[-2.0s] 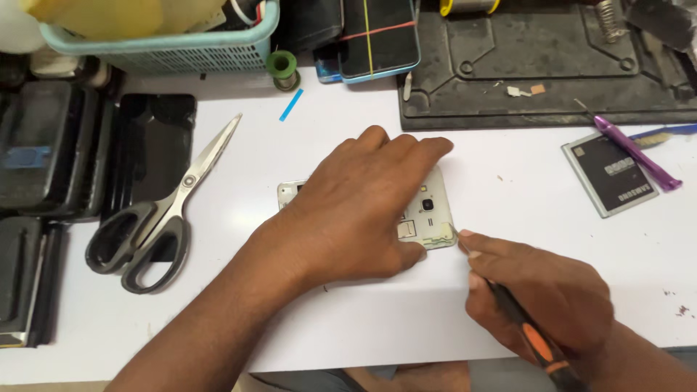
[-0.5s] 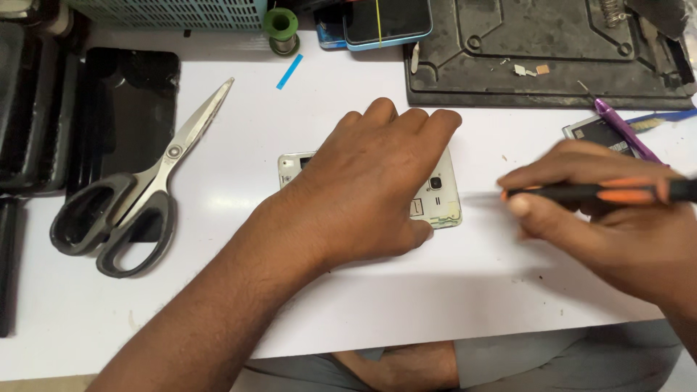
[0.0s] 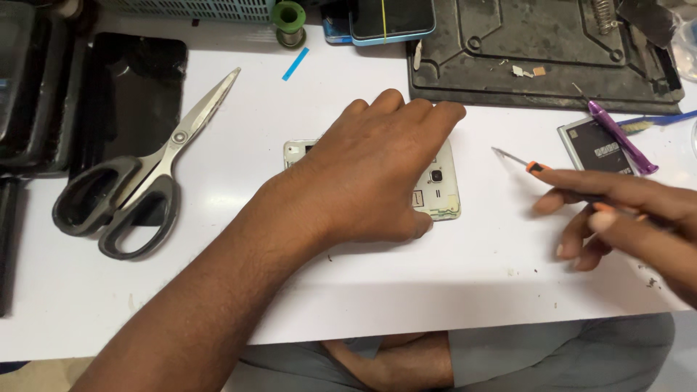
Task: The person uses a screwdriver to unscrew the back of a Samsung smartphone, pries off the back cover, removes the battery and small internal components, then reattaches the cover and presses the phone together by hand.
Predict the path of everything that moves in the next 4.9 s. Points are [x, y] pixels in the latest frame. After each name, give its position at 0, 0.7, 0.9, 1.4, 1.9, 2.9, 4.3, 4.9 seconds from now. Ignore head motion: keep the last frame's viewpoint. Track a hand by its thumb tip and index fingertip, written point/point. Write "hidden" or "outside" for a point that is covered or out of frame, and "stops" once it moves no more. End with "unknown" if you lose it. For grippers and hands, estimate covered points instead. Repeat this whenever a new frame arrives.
white Samsung smartphone: [371, 180] [287, 290] [297, 287] [281, 263] [256, 252] [222, 229] [161, 337] [102, 288]
orange and black screwdriver: [594, 199] [480, 328] [502, 337] [471, 303] [435, 287] [392, 259] [462, 386] [345, 330]
left hand: [405, 215]/[448, 117] [332, 338]/[363, 230] [352, 343]/[381, 228] [334, 315]/[360, 205] [304, 293]/[327, 188] [268, 278]/[291, 184] [238, 391]/[302, 259] [172, 368]/[211, 245]
right hand: [592, 217]/[559, 180] [461, 338]/[455, 307] [479, 348]/[467, 316] [453, 317]/[430, 281] [421, 302]/[394, 265] [384, 280]/[355, 250] outside/[409, 355] [310, 341]/[305, 315]

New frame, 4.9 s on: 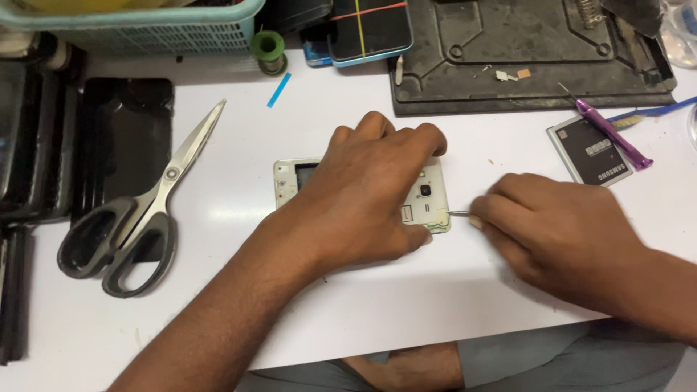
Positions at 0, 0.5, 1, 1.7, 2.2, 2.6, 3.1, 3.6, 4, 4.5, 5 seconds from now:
white Samsung smartphone: [360, 197] [352, 162] [349, 164] [332, 207] [326, 201] [309, 165] [331, 161] [339, 147] [343, 150] [330, 155] [360, 194]
orange and black screwdriver: [521, 218] [504, 168] [493, 163] [492, 233] [424, 240] [466, 190] [473, 156] [463, 145] [462, 147] [460, 169] [496, 236]
left hand: [418, 244]/[438, 160] [410, 203]/[420, 123] [401, 207]/[413, 125] [390, 256]/[398, 170] [381, 239]/[388, 161] [363, 210]/[372, 128] [384, 206]/[391, 124] [392, 188]/[394, 116] [395, 195]/[399, 126] [369, 200]/[359, 98] [392, 200]/[394, 187]
right hand: [490, 232]/[484, 214] [429, 178]/[458, 179] [425, 178]/[454, 180] [415, 227]/[436, 227] [363, 257]/[377, 248] [437, 187]/[437, 190] [419, 172]/[423, 169] [404, 164]/[437, 159] [406, 167]/[442, 160] [413, 184]/[421, 172] [472, 252]/[445, 222]

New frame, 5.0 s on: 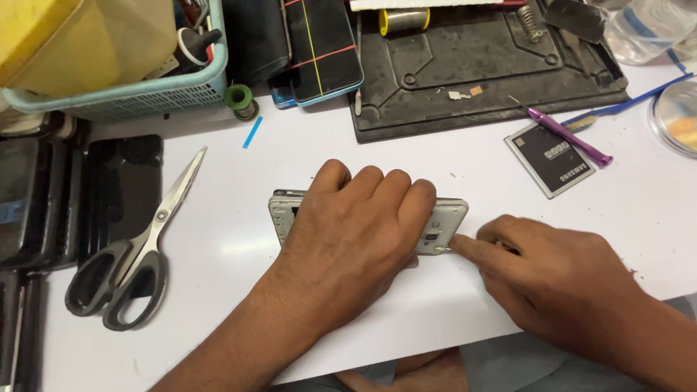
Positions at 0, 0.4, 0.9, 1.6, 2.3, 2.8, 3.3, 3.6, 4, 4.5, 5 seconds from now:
white Samsung smartphone: [368, 223] [365, 205] [434, 206] [478, 191] [477, 232] [461, 275] [430, 296] [423, 283] [433, 282] [431, 278] [433, 269]
orange and black screwdriver: [517, 253] [501, 254] [582, 254] [639, 237] [652, 279] [625, 311] [579, 301] [553, 296] [568, 288] [558, 291] hidden
left hand: [402, 225]/[402, 214] [429, 238]/[410, 209] [492, 236]/[491, 201] [547, 229]/[533, 192] [540, 267]/[541, 231] [520, 321]/[556, 227] [475, 349]/[512, 268] [471, 333]/[489, 270] [479, 323]/[503, 268] [472, 317]/[493, 258] [480, 321]/[499, 247]
right hand: [493, 271]/[461, 242] [470, 265]/[445, 242] [533, 266]/[518, 239] [583, 238]/[581, 223] [610, 308]/[590, 263] [604, 335]/[576, 310] [568, 327]/[545, 297] [571, 337]/[556, 314] [574, 310]/[547, 281] [558, 317]/[532, 290] [549, 312]/[535, 287]

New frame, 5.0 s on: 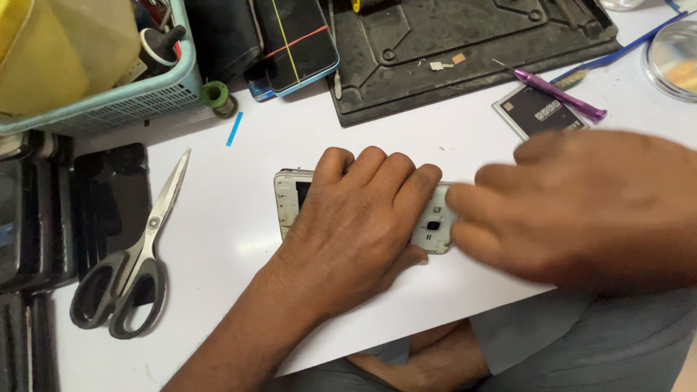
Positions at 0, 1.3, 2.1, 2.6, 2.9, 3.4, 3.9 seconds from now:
white Samsung smartphone: [366, 211] [369, 223] [369, 220] [368, 222] [364, 225] [359, 224] [359, 221]
orange and black screwdriver: hidden [527, 224] [528, 213] [530, 237] [526, 239] [514, 240] [510, 236]
left hand: [427, 264]/[434, 174] [439, 284]/[402, 175] [440, 266]/[447, 234] [438, 265]/[441, 233] [433, 268]/[434, 236] [404, 263]/[426, 233] [400, 259]/[423, 230]
right hand: [500, 242]/[480, 215] [502, 242]/[505, 223] [508, 233]/[503, 218] [509, 248]/[512, 235] [505, 251]/[505, 237] [494, 250]/[499, 239] [486, 247]/[491, 236]

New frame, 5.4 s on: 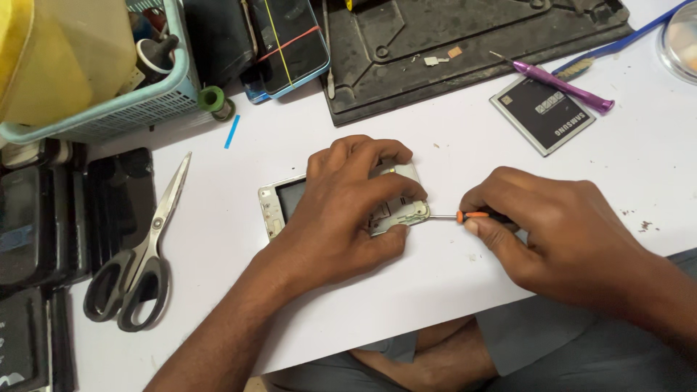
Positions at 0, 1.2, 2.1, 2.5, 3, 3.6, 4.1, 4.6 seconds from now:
white Samsung smartphone: [344, 203] [348, 209] [348, 221] [347, 221] [349, 226] [347, 225] [346, 232] [341, 238]
orange and black screwdriver: [503, 218] [516, 224] [519, 239] [511, 235] [523, 250] [503, 270] [494, 297] [503, 235]
left hand: [399, 237]/[414, 205] [397, 249]/[382, 158] [398, 259]/[384, 167] [398, 263]/[383, 169] [399, 260]/[381, 168] [399, 254]/[377, 167] [398, 259]/[371, 171] [390, 269]/[369, 182]
right hand: [474, 228]/[473, 219] [467, 231]/[473, 220] [468, 251]/[472, 235] [464, 249]/[465, 230] [473, 255]/[473, 245] [456, 260]/[459, 251] [446, 272]/[456, 266] [469, 252]/[451, 245]

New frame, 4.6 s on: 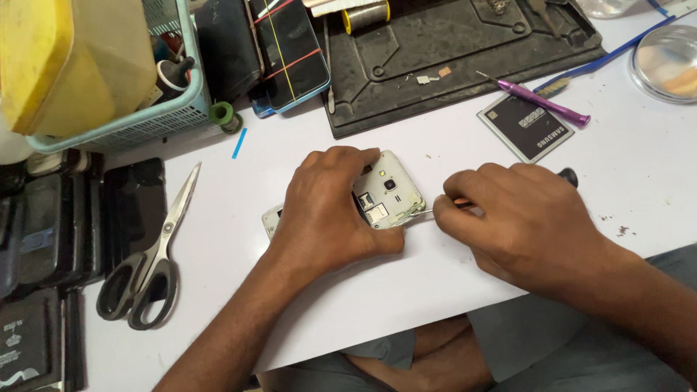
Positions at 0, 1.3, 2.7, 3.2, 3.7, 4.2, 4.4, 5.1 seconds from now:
white Samsung smartphone: [345, 209] [326, 228] [329, 234] [343, 231] [348, 236] [348, 253] [347, 259] [353, 251]
orange and black screwdriver: [491, 198] [474, 257] [423, 239] [443, 238] [445, 242] [488, 247] [473, 258] [474, 244]
left hand: [390, 236]/[371, 159] [369, 263]/[356, 186] [376, 268]/[360, 197] [393, 266]/[375, 194] [394, 270]/[379, 199] [395, 279]/[359, 213] [395, 285]/[360, 216] [403, 271]/[367, 205]
right hand: [461, 217]/[445, 209] [426, 261]/[434, 247] [396, 257]/[387, 231] [425, 248]/[405, 233] [415, 247]/[406, 238] [460, 257]/[461, 239] [447, 270]/[442, 254] [448, 255]/[436, 243]

